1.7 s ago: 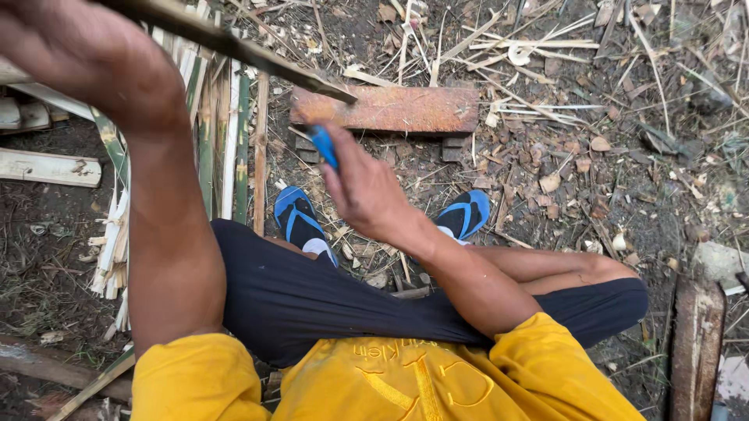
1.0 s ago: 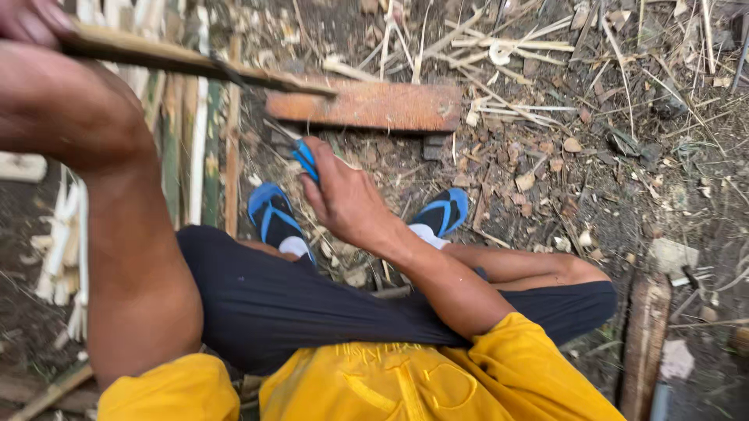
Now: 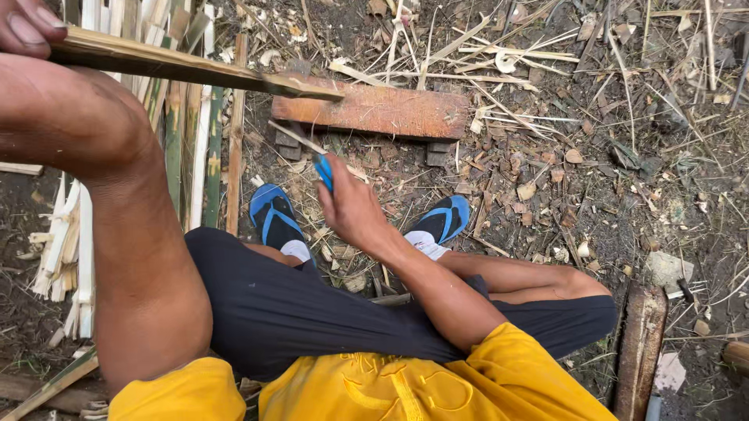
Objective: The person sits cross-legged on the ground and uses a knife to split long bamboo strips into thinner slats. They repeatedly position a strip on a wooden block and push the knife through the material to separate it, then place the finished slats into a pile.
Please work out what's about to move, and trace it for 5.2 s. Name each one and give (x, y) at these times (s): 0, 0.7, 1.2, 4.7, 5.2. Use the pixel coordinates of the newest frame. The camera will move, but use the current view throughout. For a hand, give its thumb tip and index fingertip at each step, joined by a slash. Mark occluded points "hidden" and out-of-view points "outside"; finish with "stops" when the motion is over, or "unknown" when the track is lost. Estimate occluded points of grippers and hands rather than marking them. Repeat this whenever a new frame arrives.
long knife with blue handle: (304, 126) (363, 111) (316, 91) (329, 67) (346, 99)
green-backed bamboo strip: (193, 68) (178, 49) (227, 88) hidden hidden
left hand: outside/(37, 50) outside/(26, 49) outside/(60, 79) unknown
right hand: (332, 183)/(339, 162) (373, 167)/(381, 161) (328, 169)/(333, 154) (355, 148)/(368, 132) (368, 153)/(374, 143)

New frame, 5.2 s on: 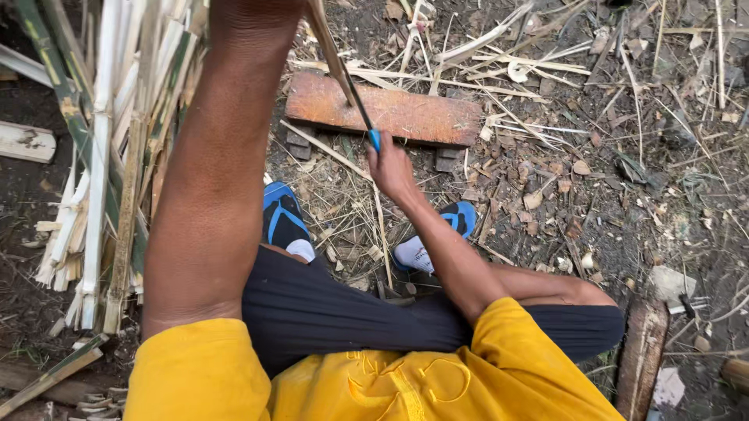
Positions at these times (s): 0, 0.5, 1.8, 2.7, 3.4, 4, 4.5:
long knife with blue handle: (356, 98) (366, 104) (297, 108) (318, 97) (389, 109) (392, 109) (364, 57)
green-backed bamboo strip: hidden hidden (2, 362) (40, 351) stops
tan bamboo strip: hidden hidden hidden hidden (120, 130) (328, 26) hidden
right hand: (373, 150)/(379, 141) (384, 165)/(395, 153) (365, 183)/(371, 183) (367, 172)/(374, 175) (397, 164)/(403, 165) (394, 169)/(402, 168) (391, 150)/(397, 132)

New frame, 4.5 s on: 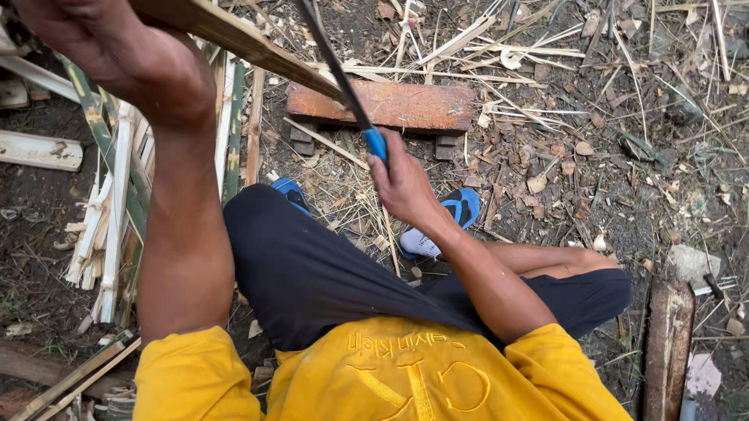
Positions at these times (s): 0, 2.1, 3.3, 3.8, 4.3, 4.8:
long knife with blue handle: (337, 72) (341, 110) (305, 67) (307, 70) (310, 73) (327, 78)
tan bamboo strip: hidden (207, 72) (251, 41) (260, 33) (261, 35) (230, 49)
right hand: (374, 161)/(379, 141) (350, 152)/(357, 137) (341, 131)/(348, 118) (348, 142)/(351, 129) (335, 136)/(340, 125) (346, 142)/(360, 135)

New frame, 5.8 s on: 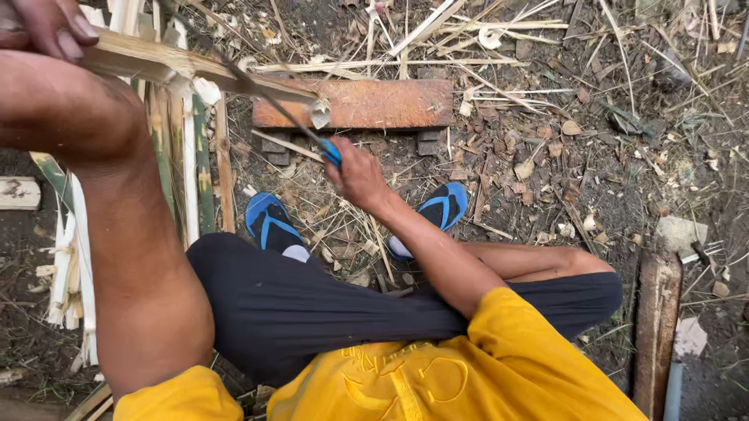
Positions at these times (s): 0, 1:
long knife with blue handle: (267, 96) (320, 102)
tan bamboo strip: (181, 68) (250, 93)
left hand: outside/(41, 49) (163, 8)/(177, 42)
right hand: (333, 156)/(338, 142) (355, 163)/(359, 153)

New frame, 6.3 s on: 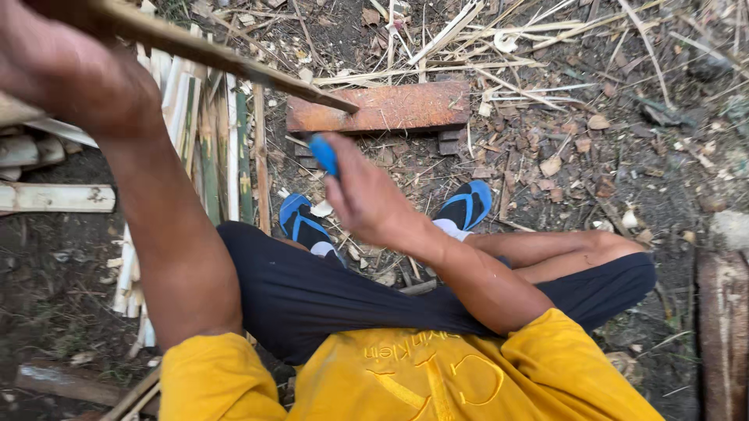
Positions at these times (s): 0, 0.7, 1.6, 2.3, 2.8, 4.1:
long knife with blue handle: (307, 123) (290, 70) (319, 112) (241, 100) (226, 104) (289, 96)
tan bamboo strip: hidden (194, 60) (179, 73) (192, 71) (193, 73) (185, 68)
right hand: (332, 171)/(332, 138) (324, 146)/(331, 131) (348, 167)/(350, 153) (312, 171)/(313, 144) (309, 160)/(317, 151) (356, 158)/(363, 144)

